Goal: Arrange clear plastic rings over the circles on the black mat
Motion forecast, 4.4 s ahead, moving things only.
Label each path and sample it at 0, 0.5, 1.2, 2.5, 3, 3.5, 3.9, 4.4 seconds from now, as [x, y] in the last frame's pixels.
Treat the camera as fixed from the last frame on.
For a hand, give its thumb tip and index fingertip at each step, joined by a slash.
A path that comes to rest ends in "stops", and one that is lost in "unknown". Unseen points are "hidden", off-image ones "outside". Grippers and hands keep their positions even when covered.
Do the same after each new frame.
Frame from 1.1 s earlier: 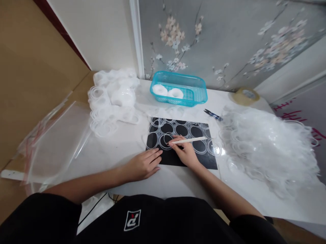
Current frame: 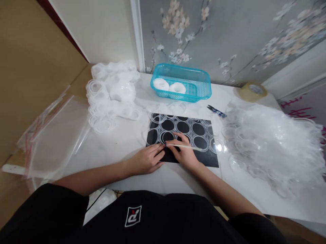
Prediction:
white craft knife: [182, 146] [222, 131] [201, 142] [240, 137] [225, 146] [225, 144] [242, 149] [238, 150]
left hand: [164, 163]/[165, 152] [163, 163]/[164, 153] [176, 163]/[178, 154] [178, 163]/[180, 154] [194, 166]/[195, 152] [194, 166]/[195, 152] [203, 166]/[205, 155] [209, 166]/[210, 151]
right hand: [169, 146]/[165, 147] [203, 119]/[198, 117] [186, 144]/[183, 144] [217, 127]/[211, 126] [204, 143]/[200, 144] [223, 135]/[217, 132] [221, 143]/[216, 144] [217, 146]/[212, 144]

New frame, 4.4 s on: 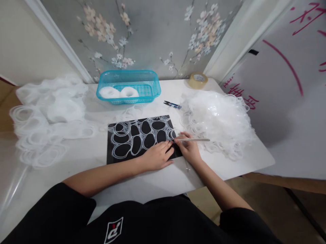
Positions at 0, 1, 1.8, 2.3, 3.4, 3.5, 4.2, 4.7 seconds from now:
white craft knife: [191, 140] [182, 89] [157, 104] [150, 107] [48, 111] stops
small bunch of clear rings: hidden [119, 106] [114, 80] [87, 95] [121, 110] [110, 111] [117, 102] [119, 102]
left hand: [174, 163]/[173, 148] [123, 109]/[131, 94] [59, 92]/[91, 72] [98, 97]/[93, 77] [118, 114]/[112, 87] [112, 111]/[111, 90] [113, 125]/[120, 133] [116, 129]/[117, 129]
right hand: [176, 141]/[172, 140] [153, 101]/[153, 102] [172, 82]/[172, 84] [140, 121]/[145, 127] [225, 84]/[139, 101] [199, 98]/[133, 113] [241, 74]/[160, 67] unknown

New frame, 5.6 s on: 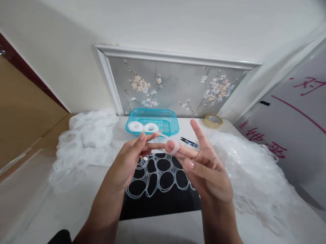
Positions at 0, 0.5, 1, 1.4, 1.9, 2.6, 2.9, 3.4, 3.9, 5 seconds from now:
white craft knife: [145, 158] [145, 158] [145, 158] [145, 158] [145, 158] [145, 158] [145, 158] [128, 153] [125, 184] [126, 177]
translucent web of thin empty loops: [162, 175] [162, 175] [162, 175] [162, 175] [162, 175] [162, 175] [162, 175] [158, 178] [294, 154] hidden
small bunch of clear rings: [169, 142] [172, 145] [164, 147] [168, 145] [172, 121] [163, 130] [162, 132] hidden hidden hidden
left hand: [146, 133]/[160, 133] [166, 154]/[171, 161] [159, 147]/[166, 146] [160, 140]/[167, 138] [156, 147]/[159, 141] [133, 147]/[134, 137] [138, 154]/[141, 151] [143, 142]/[141, 144] [140, 161]/[137, 161] [68, 143]/[62, 149]
right hand: [185, 161]/[192, 123] [195, 153]/[193, 120] unknown

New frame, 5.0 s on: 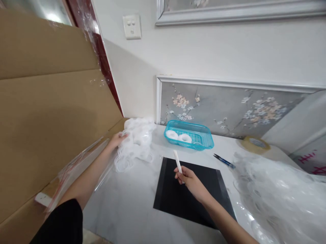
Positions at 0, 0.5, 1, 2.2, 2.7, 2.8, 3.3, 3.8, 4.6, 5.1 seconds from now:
white craft knife: [178, 163] [206, 149] [211, 127] [253, 170] [293, 213] [303, 216] [302, 194] hidden outside [310, 113]
translucent molded sheet of rings: [130, 149] [138, 141] [154, 168] [178, 172] [182, 168] [183, 164] [210, 188] [242, 187] [218, 123] [209, 124]
left hand: [129, 134]/[125, 138] [147, 118]/[142, 120] [179, 130]/[175, 132] [205, 172]/[198, 176] unknown
right hand: [176, 170]/[175, 172] [190, 148]/[182, 144] [176, 135]/[177, 135] [214, 166]/[214, 159] [277, 189]/[285, 191] [288, 192]/[300, 195] [271, 184]/[272, 180] outside [297, 104]/[311, 103] [271, 108]/[282, 107]

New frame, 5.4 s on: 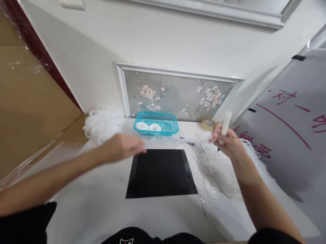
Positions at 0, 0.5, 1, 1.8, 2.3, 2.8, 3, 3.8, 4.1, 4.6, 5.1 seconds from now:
white craft knife: [225, 127] [196, 145] [194, 135] [196, 139] [158, 168] [150, 171] [154, 173] [148, 178] [152, 182] [167, 176] [166, 177]
translucent molded sheet of rings: [171, 141] [159, 173] [158, 167] [161, 164] stops
left hand: [144, 151]/[142, 151] [140, 150]/[139, 150] [133, 132]/[129, 133] [131, 146]/[130, 144] [128, 181]/[126, 175] [131, 201]/[133, 200] [132, 203]/[134, 201] [135, 202]/[135, 197] [134, 203]/[134, 198] [146, 210]/[147, 199] [147, 209]/[148, 197]
right hand: [212, 135]/[214, 133] [189, 149]/[190, 151] [186, 138]/[187, 140] [190, 141]/[190, 136] [155, 159]/[146, 174] [137, 175]/[136, 174] [136, 177]/[138, 178] [135, 186]/[133, 188] [143, 170]/[137, 170] [152, 183]/[150, 184] [152, 185]/[149, 186]

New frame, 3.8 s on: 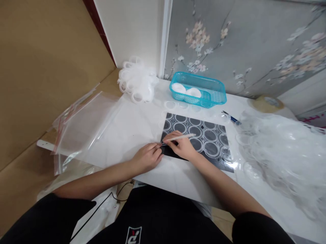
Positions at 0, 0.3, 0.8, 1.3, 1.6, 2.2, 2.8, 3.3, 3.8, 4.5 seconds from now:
white craft knife: [179, 138] [184, 142] [201, 141] [198, 142] [221, 127] [215, 145] [200, 162] [241, 150] [232, 150] [277, 156]
left hand: [163, 154]/[162, 150] [162, 155]/[162, 151] [173, 163]/[174, 156] [174, 163]/[174, 154] [172, 163]/[173, 155] [189, 165]/[189, 154] [189, 165]/[190, 154] [200, 172]/[202, 158] [207, 170]/[206, 158] [208, 170]/[205, 159]
right hand: [166, 141]/[162, 143] [176, 129]/[169, 128] [182, 143]/[178, 144] [181, 146]/[177, 145] [208, 127]/[201, 121] [199, 145]/[194, 145] [199, 147]/[192, 145] [220, 147]/[212, 148] [218, 148]/[211, 148] [256, 144]/[243, 141]

